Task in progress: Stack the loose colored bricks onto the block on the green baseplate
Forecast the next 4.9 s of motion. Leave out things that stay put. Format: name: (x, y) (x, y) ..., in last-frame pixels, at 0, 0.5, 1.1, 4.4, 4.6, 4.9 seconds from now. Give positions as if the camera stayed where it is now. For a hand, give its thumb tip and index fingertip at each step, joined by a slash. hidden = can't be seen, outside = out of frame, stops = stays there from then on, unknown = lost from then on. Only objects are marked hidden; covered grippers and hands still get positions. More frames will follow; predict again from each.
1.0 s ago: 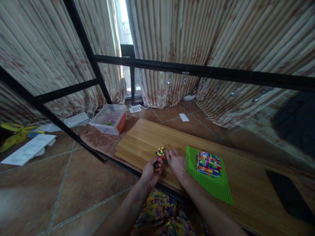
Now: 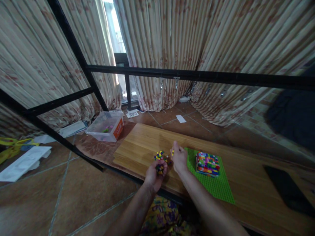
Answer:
handful of small colored bricks: (159, 169) (159, 168) (156, 176) (202, 223) (204, 223) (204, 217)
left hand: (162, 161)/(163, 161) (158, 163)/(160, 164) (156, 166)/(158, 165) (203, 205)/(207, 210) (207, 212)/(211, 215) (209, 204)/(210, 206)
right hand: (176, 143)/(172, 154) (152, 161)/(155, 172) (177, 164)/(176, 159) (313, 186)/(305, 193) outside (266, 228)/(257, 220)

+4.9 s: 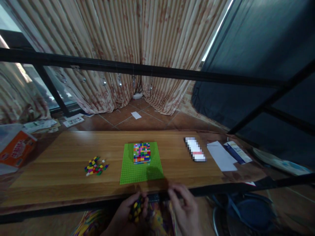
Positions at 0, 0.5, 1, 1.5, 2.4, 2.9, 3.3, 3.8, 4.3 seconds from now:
handful of small colored bricks: (136, 210) (135, 207) (131, 214) hidden hidden hidden (137, 220) (134, 213) (138, 218)
small yellow brick: hidden hidden hidden hidden hidden (145, 190) (156, 173) (141, 194) hidden
left hand: (142, 194)/(143, 195) (139, 195)/(142, 194) (141, 199)/(141, 199) (142, 202)/(144, 201) (139, 198)/(143, 200) unknown
right hand: (173, 192)/(170, 188) (136, 221)/(129, 220) (134, 224)/(125, 217) (134, 218)/(127, 221) (133, 215)/(127, 217) (148, 193)/(148, 192) (158, 177)/(157, 171) (144, 192)/(140, 188) (141, 206)/(138, 209)

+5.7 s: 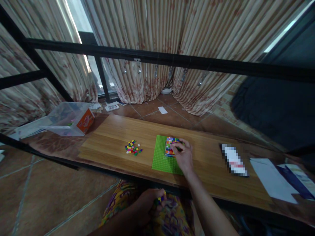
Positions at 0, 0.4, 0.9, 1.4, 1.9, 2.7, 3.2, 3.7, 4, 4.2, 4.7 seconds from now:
handful of small colored bricks: (159, 200) (162, 198) (157, 204) (157, 202) (157, 200) (154, 201) (154, 201) (152, 193) (150, 193) (150, 193) (153, 199)
left hand: (164, 191)/(164, 200) (165, 191)/(164, 200) (164, 192)/(164, 200) (164, 187)/(165, 197) (163, 185)/(164, 196) (160, 187)/(161, 196) (160, 187)/(161, 196) (156, 182)/(159, 189) (153, 183)/(157, 186) (154, 183)/(155, 186) (160, 186)/(160, 196)
right hand: (172, 146)/(171, 146) (172, 145)/(172, 145) (176, 155)/(175, 153) (165, 190)/(160, 187) (165, 192)/(163, 187) (171, 148)/(168, 148) (171, 149)/(169, 148) (172, 151)/(169, 147) (163, 172)/(159, 168) (156, 192)/(151, 187) (159, 191)/(158, 196)

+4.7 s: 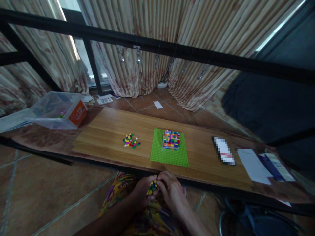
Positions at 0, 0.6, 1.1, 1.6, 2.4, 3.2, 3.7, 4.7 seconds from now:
small dark green brick: hidden hidden (169, 163) (166, 138) hidden hidden hidden hidden
small yellow brick: hidden hidden hidden hidden hidden hidden (157, 176) (169, 156)
left hand: (159, 175)/(159, 185) (163, 181)/(158, 192) (159, 177)/(159, 185) (156, 176)/(157, 186) (156, 175)/(156, 185) (155, 172)/(156, 186) (157, 175)/(155, 184) (156, 174)/(157, 181)
right hand: (158, 180)/(157, 185) (162, 182)/(158, 187) (170, 165)/(166, 162) (167, 139)/(166, 139) (169, 138)/(167, 139) (156, 178)/(153, 176) (158, 177)/(155, 176) (168, 158)/(167, 156)

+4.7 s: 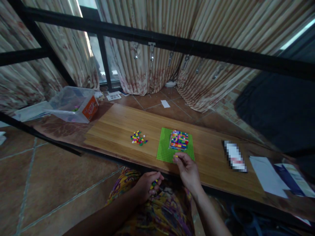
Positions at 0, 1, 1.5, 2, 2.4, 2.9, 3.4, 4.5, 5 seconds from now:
handful of small colored bricks: (154, 185) (152, 185) (153, 183) (150, 180) (154, 179) (154, 179) (155, 178) (156, 180) (153, 182)
left hand: (162, 172)/(162, 179) (159, 173)/(160, 180) (159, 172)/(160, 179) (153, 168)/(159, 171) (155, 169)/(161, 167) (156, 170)/(161, 169) (156, 170)/(162, 168) (158, 174)/(159, 173) (157, 174)/(160, 175)
right hand: (176, 158)/(174, 156) (174, 139)/(173, 139) (175, 142)/(171, 140) (171, 157)/(167, 154) (161, 184)/(159, 176) (164, 184)/(159, 180) (165, 184)/(160, 180) (168, 176)/(160, 174) (179, 158)/(176, 156)

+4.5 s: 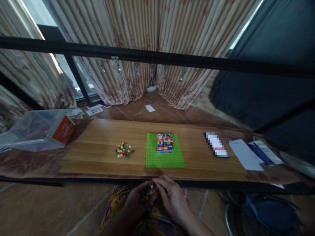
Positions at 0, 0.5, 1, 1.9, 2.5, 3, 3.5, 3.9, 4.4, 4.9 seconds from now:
handful of small colored bricks: (149, 191) (147, 195) (145, 196) (145, 195) (144, 195) (148, 196) (148, 202) (149, 200) (147, 200) (146, 201)
small green brick: hidden (164, 159) (161, 146) hidden hidden hidden hidden hidden hidden hidden
small yellow brick: hidden hidden hidden hidden hidden hidden hidden (155, 188) (166, 154) (160, 143)
left hand: (150, 184)/(151, 183) (148, 185)/(152, 185) (147, 187)/(151, 186) (147, 185)/(151, 187) (144, 183)/(150, 181) (149, 185)/(154, 182) (155, 188)/(155, 199) (154, 187)/(153, 199) (154, 186)/(155, 195) (154, 187)/(153, 196)
right hand: (158, 185)/(150, 185) (166, 163)/(163, 161) (161, 146)/(160, 145) (161, 149)/(157, 146) (161, 161)/(156, 157) (154, 194)/(151, 191) (159, 190)/(158, 197) (156, 189)/(154, 191) (168, 155)/(164, 153) (162, 145)/(159, 146)

